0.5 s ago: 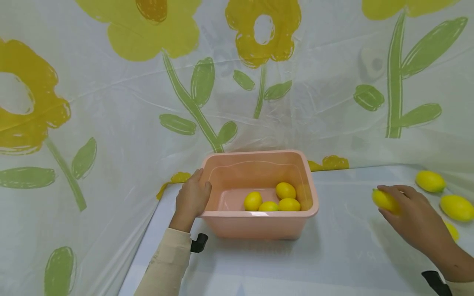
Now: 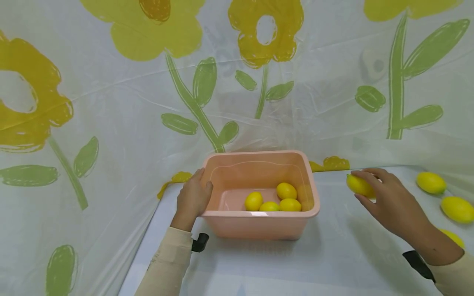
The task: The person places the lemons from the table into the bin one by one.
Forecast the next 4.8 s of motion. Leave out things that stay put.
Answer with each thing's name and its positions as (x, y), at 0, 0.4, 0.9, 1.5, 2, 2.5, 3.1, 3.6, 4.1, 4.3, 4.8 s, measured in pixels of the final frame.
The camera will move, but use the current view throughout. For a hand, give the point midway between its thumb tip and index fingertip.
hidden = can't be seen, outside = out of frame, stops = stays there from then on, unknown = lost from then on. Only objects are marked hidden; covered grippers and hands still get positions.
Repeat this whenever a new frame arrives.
yellow lemon: (361, 185) (343, 181) (332, 180) (325, 176) (321, 172) (316, 168) (312, 162) (308, 160) (298, 163) (293, 167) (279, 174)
right hand: (355, 187) (337, 184) (325, 183) (320, 179) (316, 175) (310, 170) (306, 162) (302, 160) (291, 164) (286, 168) (272, 177)

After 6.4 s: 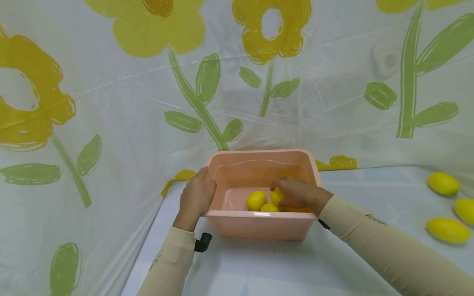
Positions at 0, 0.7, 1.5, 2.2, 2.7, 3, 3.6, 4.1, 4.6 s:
yellow lemon: (278, 196) (277, 200) (275, 201) (272, 205) stops
right hand: (273, 200) (274, 203) (274, 203) (274, 203) (270, 180) (280, 175) (320, 181) (356, 192) (396, 207)

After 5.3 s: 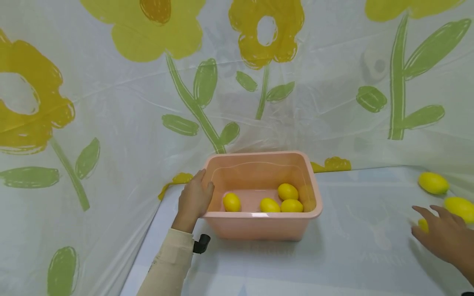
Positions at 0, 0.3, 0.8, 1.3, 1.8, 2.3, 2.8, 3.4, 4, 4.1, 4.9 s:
yellow lemon: (428, 225) (428, 225) (432, 224) (430, 224) (429, 223) (428, 224) (419, 217) (402, 210) (383, 205) (382, 204) (364, 196)
right hand: (417, 221) (421, 225) (431, 229) (433, 229) (431, 229) (428, 228) (414, 220) (390, 209) (370, 199) (368, 198) (346, 192)

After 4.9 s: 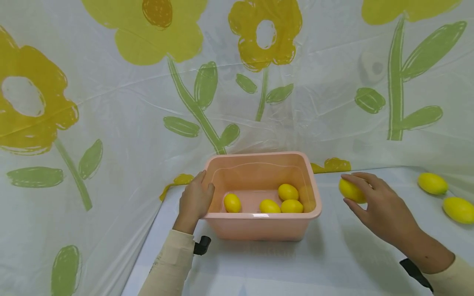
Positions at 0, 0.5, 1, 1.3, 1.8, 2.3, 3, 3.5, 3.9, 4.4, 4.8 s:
yellow lemon: (353, 190) (345, 183) (328, 181) (321, 180) (307, 177) (295, 176) (285, 176) (276, 180) (271, 186) (274, 195) (277, 200)
right hand: (344, 192) (335, 184) (319, 182) (311, 182) (298, 180) (286, 179) (277, 178) (269, 185) (264, 191) (268, 197) (272, 202)

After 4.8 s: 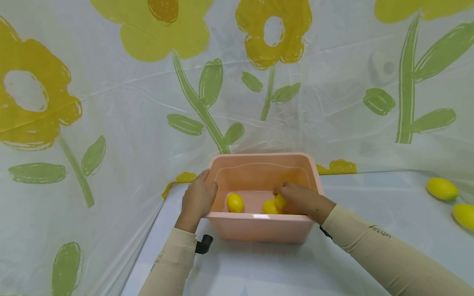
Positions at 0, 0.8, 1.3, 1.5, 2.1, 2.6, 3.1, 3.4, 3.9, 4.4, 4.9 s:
right hand: (276, 203) (277, 207) (277, 210) (277, 210) (276, 207) (277, 207) (278, 205) (276, 203) (275, 203) (276, 185) (302, 183)

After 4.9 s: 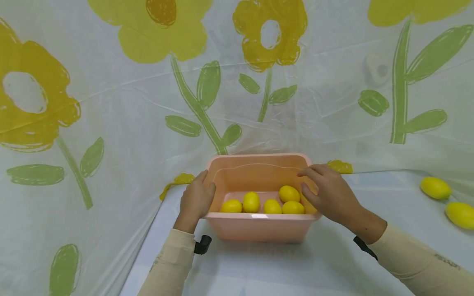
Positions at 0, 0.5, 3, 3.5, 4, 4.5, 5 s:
yellow lemon: (461, 215) (461, 215) hidden hidden hidden (411, 213) (392, 208)
right hand: (299, 183) (336, 186) unknown

